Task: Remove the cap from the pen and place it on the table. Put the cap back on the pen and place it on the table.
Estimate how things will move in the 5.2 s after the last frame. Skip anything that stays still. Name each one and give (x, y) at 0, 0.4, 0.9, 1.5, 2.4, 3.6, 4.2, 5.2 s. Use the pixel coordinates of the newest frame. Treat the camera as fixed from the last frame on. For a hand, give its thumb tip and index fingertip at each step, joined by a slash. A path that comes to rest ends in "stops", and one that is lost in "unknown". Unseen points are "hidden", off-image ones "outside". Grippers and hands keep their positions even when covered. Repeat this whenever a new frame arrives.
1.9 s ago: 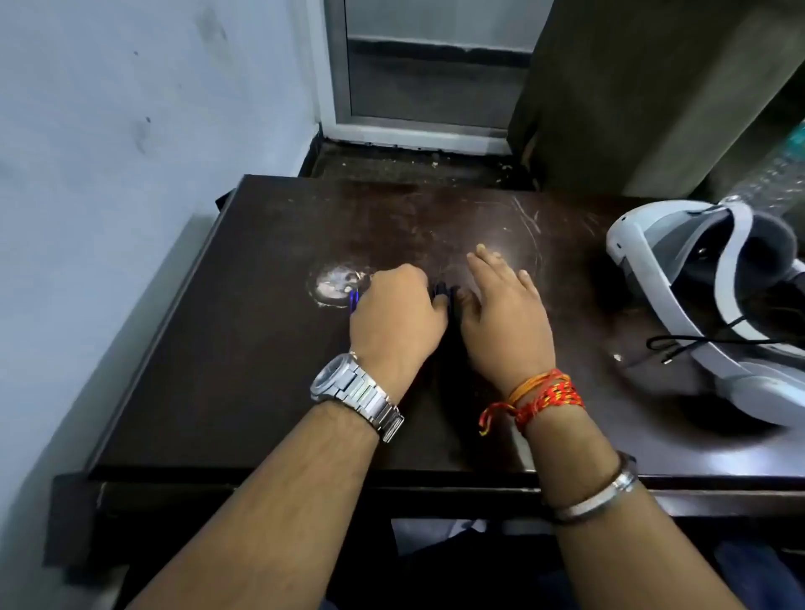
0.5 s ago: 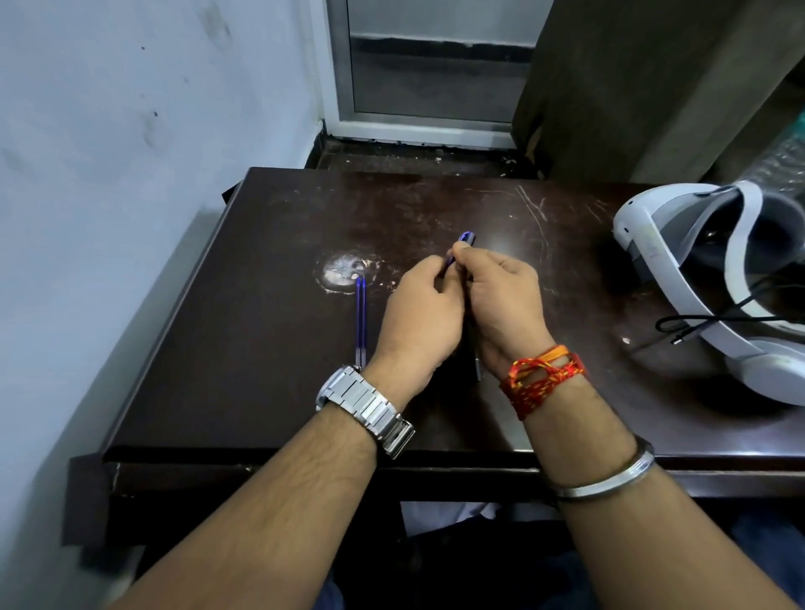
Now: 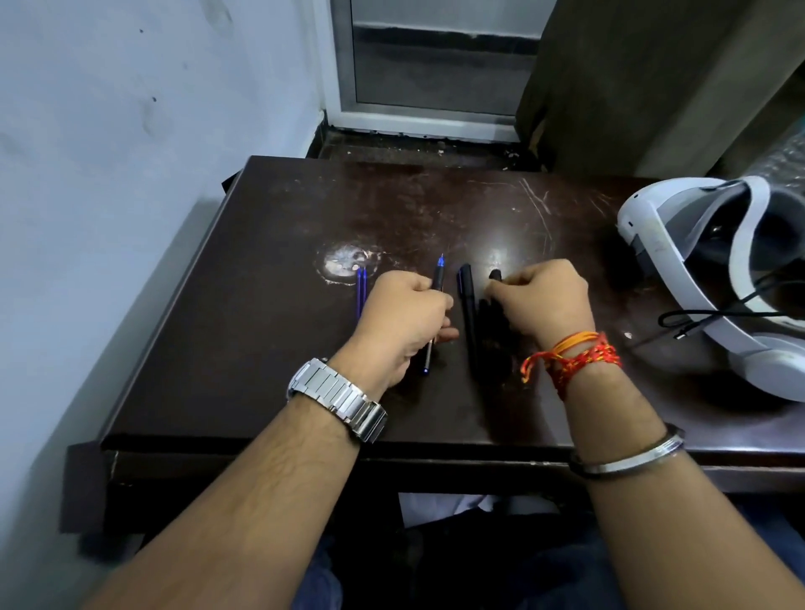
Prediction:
black pen barrel: (431, 330) (429, 330) (444, 320) (439, 322) (450, 323) (448, 328) (452, 326) (442, 327)
black pen cap with blue clip: (496, 279) hidden hidden hidden hidden hidden hidden (484, 308)
black pen grip with blue tip: (439, 269) (435, 268) (451, 256) (441, 256) (453, 254) (453, 255) (456, 252) (497, 239)
left hand: (441, 301)/(450, 301) (448, 297)/(436, 289) (461, 292)/(450, 300) (453, 284)/(444, 295) (459, 286)/(455, 296) (458, 287)/(456, 295) (458, 286)/(455, 297) (462, 292)/(456, 295)
right hand: (484, 276)/(496, 291) (486, 272)/(505, 295) (431, 255)/(443, 282) (436, 248)/(441, 246) (446, 247)/(451, 248) (446, 256)/(453, 250) (439, 251)/(451, 254) (490, 239)/(494, 234)

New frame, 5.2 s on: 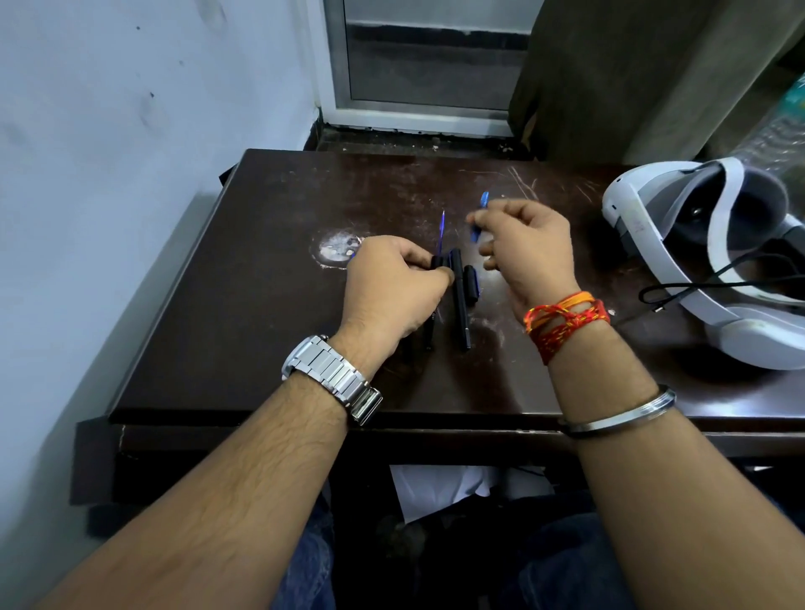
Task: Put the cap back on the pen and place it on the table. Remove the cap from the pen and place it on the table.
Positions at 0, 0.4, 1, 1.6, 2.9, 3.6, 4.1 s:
black pen barrel: (431, 304) (430, 308) (432, 308) (436, 310) (434, 280) (442, 285) hidden
black pen grip with blue tip: (481, 216) (486, 315) (480, 320) (477, 329) stops
blue ink refill: (441, 234) (437, 241) (441, 242) (449, 242) (440, 279) (452, 284) (447, 293)
left hand: (450, 270)/(444, 273) (446, 278)/(446, 276) (450, 276)/(458, 262) (446, 280)/(446, 284) (439, 294)/(427, 298) (460, 297)/(439, 304) (457, 286)/(438, 301)
right hand: (476, 220)/(479, 214) (476, 302)/(487, 303) (467, 308)/(485, 309) (434, 254)/(439, 263) (468, 231)/(473, 251) (475, 236)/(476, 253) (475, 238)/(477, 255)

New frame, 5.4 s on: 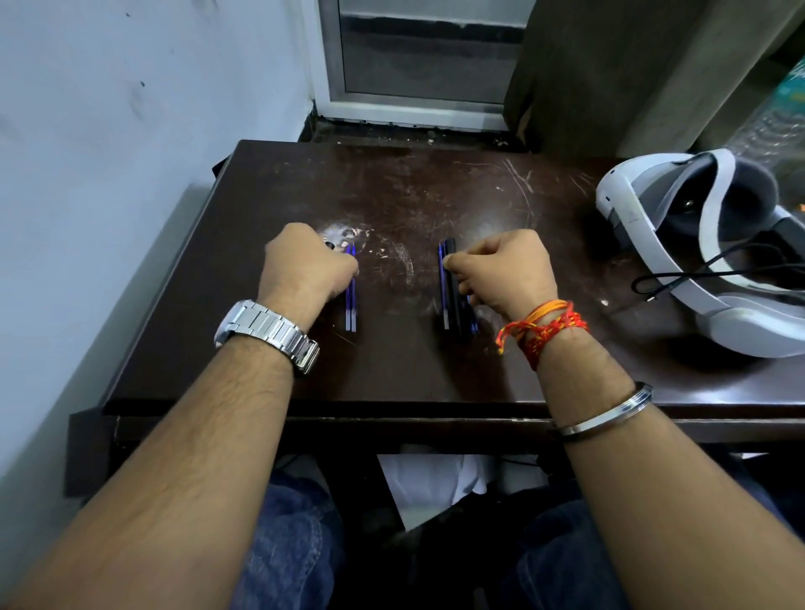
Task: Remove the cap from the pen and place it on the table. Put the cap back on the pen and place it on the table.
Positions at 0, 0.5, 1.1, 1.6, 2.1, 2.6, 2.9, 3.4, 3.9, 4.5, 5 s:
black pen barrel: hidden hidden hidden hidden (385, 287) (401, 302) (405, 305) (406, 281) (411, 281) (423, 310) (425, 315)
black pen grip with blue tip: (474, 321) (474, 321) (474, 321) (474, 321) (474, 321) (474, 321) (474, 321) (474, 321) (474, 319) (472, 214) (466, 201)
blue ink refill: (353, 288) (353, 288) (352, 282) (382, 255) (448, 219) (458, 202) (450, 205) (410, 219) (415, 215) (437, 239) (444, 246)
left hand: (352, 266)/(331, 270) (348, 292)/(342, 296) (350, 290)/(347, 291) (388, 254)/(370, 271) (398, 265)/(415, 268) (416, 289)/(429, 285) (420, 295)/(438, 288) (421, 263)/(430, 255) (429, 260)/(429, 250) (445, 290)/(443, 278) (447, 302)/(448, 287)
right hand: (448, 257)/(455, 270) (437, 256)/(442, 268) (430, 257)/(435, 270) (409, 243)/(414, 260) (438, 212)/(435, 226) (449, 196)/(445, 209) (440, 199)/(437, 215) (449, 196)/(440, 244) (468, 307)/(482, 312) (474, 210)/(471, 215) (470, 199)/(469, 199)

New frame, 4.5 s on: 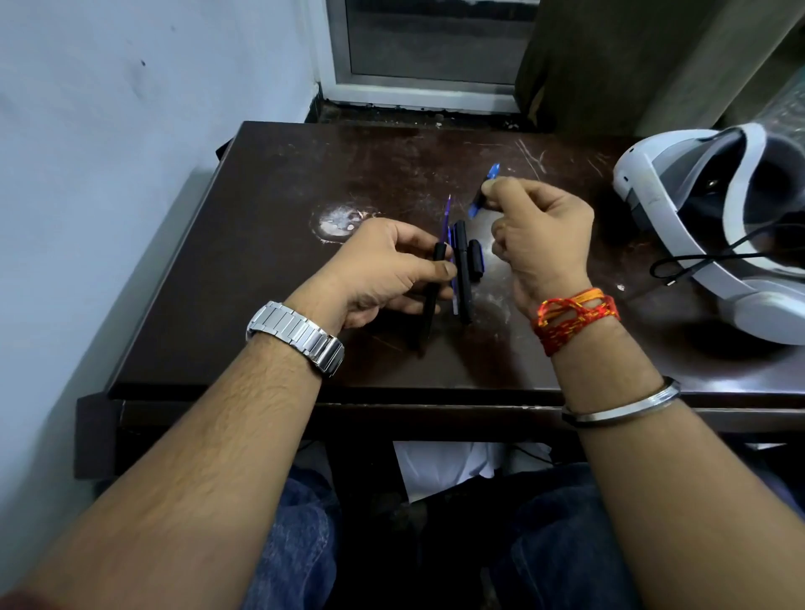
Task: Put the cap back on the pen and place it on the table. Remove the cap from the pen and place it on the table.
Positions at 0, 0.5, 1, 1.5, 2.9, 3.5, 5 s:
black pen barrel: (431, 294) (433, 299) (432, 298) (430, 297) (433, 270) stops
black pen grip with blue tip: (484, 190) (478, 176) (466, 188) (464, 188) (442, 195) stops
left hand: (455, 274)/(453, 261) (456, 286)/(457, 270) (457, 283)/(458, 268) (453, 282)/(455, 269) (454, 253)/(454, 243) (452, 249)/(448, 237) (453, 254)/(440, 240)
right hand: (486, 189)/(483, 194) (481, 177)/(480, 178) (469, 187)/(464, 188) (467, 187)/(463, 188) (431, 209)/(436, 202) (427, 204)/(441, 196) (427, 202)/(433, 199)

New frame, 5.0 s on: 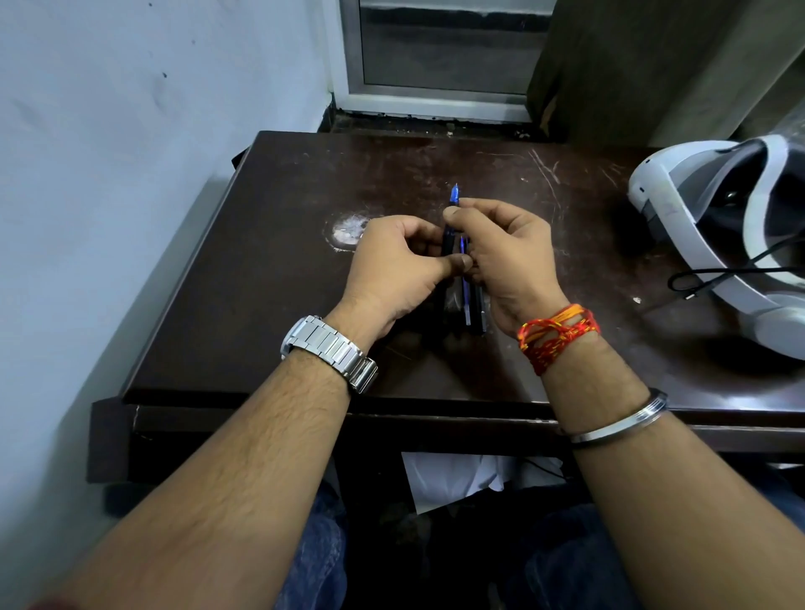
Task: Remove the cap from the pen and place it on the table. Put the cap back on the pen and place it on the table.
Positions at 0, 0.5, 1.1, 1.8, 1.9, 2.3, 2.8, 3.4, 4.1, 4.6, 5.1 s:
black pen barrel: (447, 282) (447, 285) (448, 284) (451, 285) (452, 289) (452, 292) (454, 297) (450, 302) (444, 313) stops
black pen cap with blue clip: hidden hidden hidden hidden hidden hidden hidden hidden (491, 274) (495, 266) (503, 222)
black pen grip with blue tip: (453, 205) (462, 208) (457, 207) (462, 209) (464, 212) (462, 215) (464, 221) (459, 226) (452, 240) (450, 243) (454, 247)
left hand: (467, 264)/(454, 250) (474, 265)/(454, 253) (473, 265)/(453, 253) (474, 269)/(457, 257) (470, 270)/(459, 259) (473, 268)/(456, 259) (476, 274)/(458, 267) (462, 274)/(453, 276) (467, 289)/(449, 278) (467, 291)/(447, 279) (468, 297)/(450, 283)
right hand: (442, 213)/(448, 209) (440, 221)/(458, 210) (442, 218)/(454, 215) (444, 221)/(444, 220) (442, 226)/(450, 226) (441, 225)/(454, 222) (445, 228)/(451, 228) (434, 232)/(446, 232) (491, 249)/(491, 259) (499, 262)/(506, 275) (498, 227)/(495, 237)

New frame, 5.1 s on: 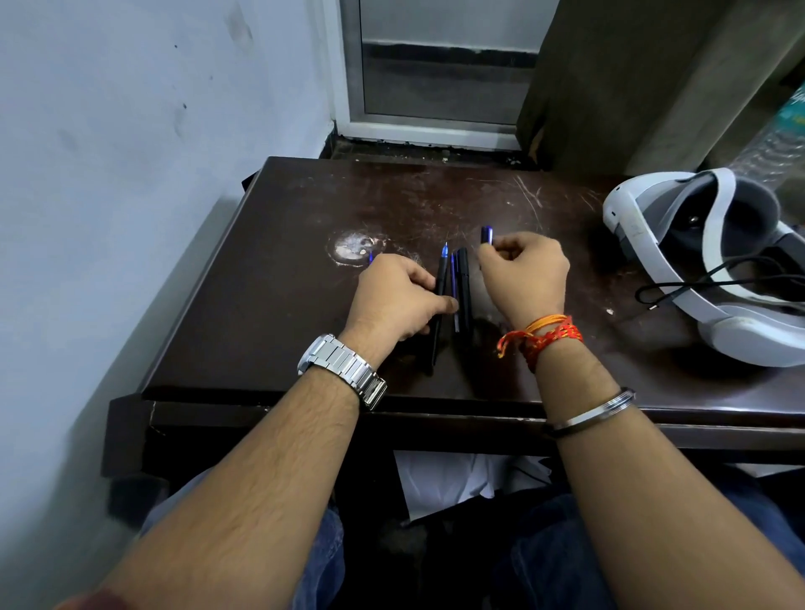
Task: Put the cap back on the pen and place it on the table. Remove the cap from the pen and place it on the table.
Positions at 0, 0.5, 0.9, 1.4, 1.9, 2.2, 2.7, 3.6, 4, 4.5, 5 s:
black pen barrel: (436, 325) (441, 330) (438, 324) (434, 302) (382, 297) (351, 300) stops
black pen cap with blue clip: (487, 240) (472, 228) (457, 250) (445, 257) (388, 242) (357, 252) stops
black capped pen with blue clip: (465, 294) (465, 294) (465, 294) (465, 294) (465, 294) (465, 294) (465, 294) (466, 296) (459, 285) (412, 271) (437, 244)
left hand: (457, 307)/(440, 293) (465, 318)/(446, 300) (460, 297)/(447, 293) (440, 298)/(442, 299) (400, 269)/(389, 274) (371, 276)/(350, 275) (370, 277)/(355, 275) (368, 278)/(351, 276) (369, 277)/(348, 273) (427, 248)/(428, 273) (440, 238)/(447, 260)
right hand: (483, 244)/(480, 253) (467, 230)/(469, 233) (448, 258)/(453, 227) (446, 254)/(435, 244) (469, 251)/(470, 238) (459, 265)/(461, 265) (469, 272)/(457, 284) (465, 278)/(476, 293) (460, 266)/(464, 285) (420, 263)/(417, 277) (441, 225)/(428, 246)

